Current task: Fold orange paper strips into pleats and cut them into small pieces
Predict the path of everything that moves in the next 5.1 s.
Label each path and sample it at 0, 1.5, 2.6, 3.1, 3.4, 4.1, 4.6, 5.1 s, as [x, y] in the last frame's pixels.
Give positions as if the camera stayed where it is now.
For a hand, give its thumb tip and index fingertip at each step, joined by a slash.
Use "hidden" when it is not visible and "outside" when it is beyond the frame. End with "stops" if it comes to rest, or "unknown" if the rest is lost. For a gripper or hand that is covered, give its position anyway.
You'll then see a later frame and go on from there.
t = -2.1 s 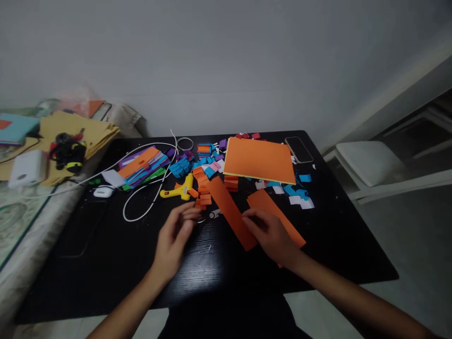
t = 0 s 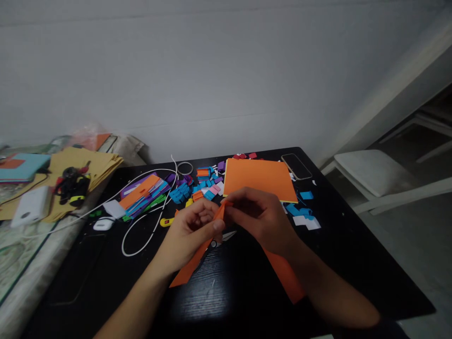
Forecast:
orange paper strip: [202, 247] [205, 232] [199, 249] stops
left hand: [226, 219]/[221, 220] [229, 227]/[225, 233] [217, 218]/[219, 222] [218, 216]/[217, 224] [219, 221]/[217, 229] [217, 220]/[215, 226] stops
right hand: [221, 211]/[224, 208] [225, 216]/[227, 212] [221, 224]/[221, 218] [222, 229]/[219, 221] stops

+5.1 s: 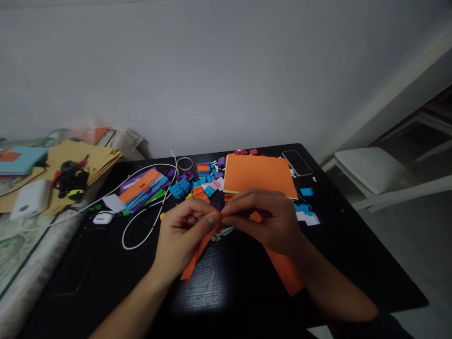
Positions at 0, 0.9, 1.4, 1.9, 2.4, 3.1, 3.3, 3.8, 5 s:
orange paper strip: [201, 246] [203, 244] [204, 237] [209, 225] [212, 218] [215, 214] [216, 215] [218, 215] [223, 209]
left hand: [218, 213]/[216, 218] [217, 211]/[218, 212] [216, 208]/[218, 208] [221, 212]/[223, 214] stops
right hand: [221, 223]/[222, 217] [225, 216]/[224, 219] [226, 213]/[225, 216] [222, 209]/[225, 207] [226, 202]/[228, 206] [227, 199]/[230, 204] [222, 209]/[224, 203] [224, 204]/[228, 200] [223, 207]/[232, 191]

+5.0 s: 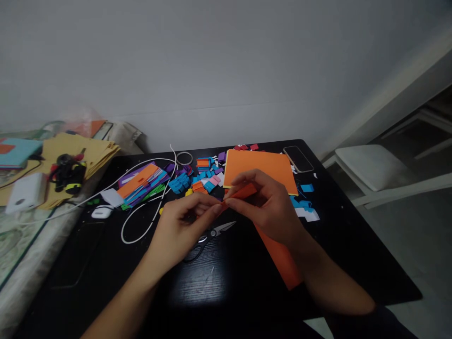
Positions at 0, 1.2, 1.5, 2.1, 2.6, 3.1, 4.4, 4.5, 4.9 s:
orange paper strip: [224, 204] [225, 202] [225, 201] [228, 197] [228, 198] [233, 195] [225, 212] [226, 217] [228, 220]
left hand: [223, 207]/[224, 208] [221, 205]/[223, 206] [223, 206]/[224, 206] [222, 205]/[221, 204] [220, 204]/[220, 204] [220, 205]/[220, 206] [206, 193]/[202, 193] [209, 195]/[204, 195] [210, 195]/[207, 195]
right hand: [224, 202]/[233, 186] [222, 201]/[235, 179] [224, 198]/[238, 178] [223, 199]/[234, 184] [223, 198]/[235, 182] [229, 192]/[240, 181] [214, 212]/[206, 201] [209, 209]/[203, 208] [209, 210]/[207, 212]

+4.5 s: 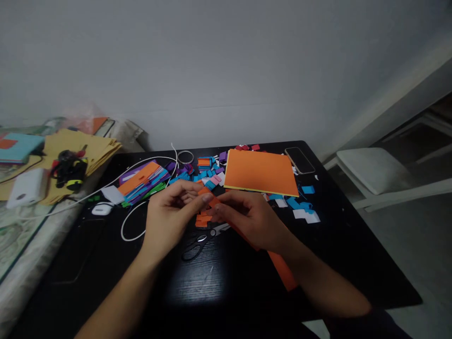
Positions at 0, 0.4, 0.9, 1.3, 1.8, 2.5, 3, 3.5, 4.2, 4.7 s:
orange paper strip: [227, 217] [229, 220] [231, 229] [225, 230] [223, 236] [220, 239] [220, 233] [227, 208] [226, 212] [224, 213]
left hand: [211, 194]/[205, 193] [211, 194]/[208, 194] [212, 193]/[209, 192] [215, 196]/[212, 192] [218, 200]/[218, 185] [219, 201]/[217, 203] [215, 196]/[214, 200] [215, 201]/[214, 195] [213, 209]/[216, 208] [215, 210]/[217, 213]
right hand: [210, 208]/[204, 206] [210, 209]/[208, 211] [213, 205]/[206, 209] [214, 204]/[211, 207] [220, 197]/[221, 201] [221, 196]/[220, 199] [216, 201]/[218, 199] [215, 204]/[219, 206] [223, 209]/[220, 212] [224, 210]/[222, 214]

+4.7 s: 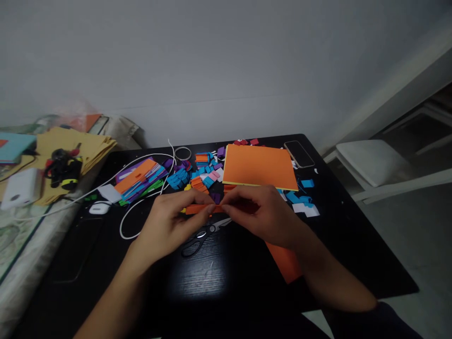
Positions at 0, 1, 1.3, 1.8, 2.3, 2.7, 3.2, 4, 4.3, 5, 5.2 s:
orange paper strip: [222, 209] [221, 207] [220, 202] [222, 202] [225, 211] [231, 246] [234, 240] [236, 239] stops
left hand: [213, 206]/[214, 209] [214, 206]/[216, 209] [210, 201]/[212, 204] [209, 202]/[210, 205] [212, 210]/[210, 215] [208, 248]/[208, 256] [210, 254]/[216, 249] [211, 258]/[221, 247] [213, 266]/[223, 247] [232, 264]/[229, 240] [232, 264]/[230, 240]
right hand: [221, 207]/[219, 210] [224, 207]/[221, 209] [230, 201]/[228, 203] [229, 203]/[229, 206] [235, 210]/[238, 213] [246, 240]/[246, 242] [235, 248]/[228, 248] [232, 251]/[224, 246] [235, 260]/[223, 246] [263, 251]/[256, 234] [263, 248]/[255, 234]

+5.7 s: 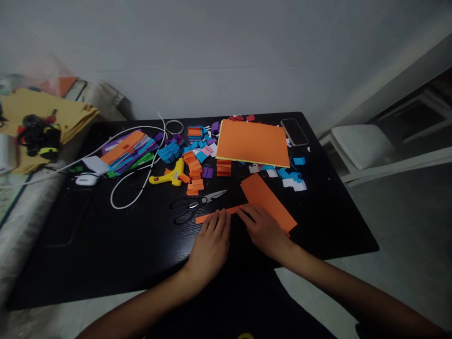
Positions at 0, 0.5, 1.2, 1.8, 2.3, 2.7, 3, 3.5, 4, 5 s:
orange paper strip: [227, 212] [229, 211] [228, 212] [228, 212] [228, 212] [231, 212] [227, 214] [224, 226] [220, 238] [208, 186]
left hand: [224, 233]/[230, 215] [215, 237]/[210, 217] [107, 207]/[88, 202] [97, 203]/[89, 211] [190, 221]/[191, 227] [218, 222]/[221, 217] [215, 219]/[218, 219] [215, 228]/[216, 233] [209, 240]/[209, 245] [191, 166]/[180, 180]
right hand: [247, 220]/[235, 211] [247, 217]/[242, 206] [248, 216]/[243, 206] [277, 161]/[275, 159] [283, 144]/[280, 143] [244, 213]/[234, 206] [238, 213]/[233, 212] [232, 226]/[232, 232] [233, 241]/[229, 244] [214, 193]/[208, 170]

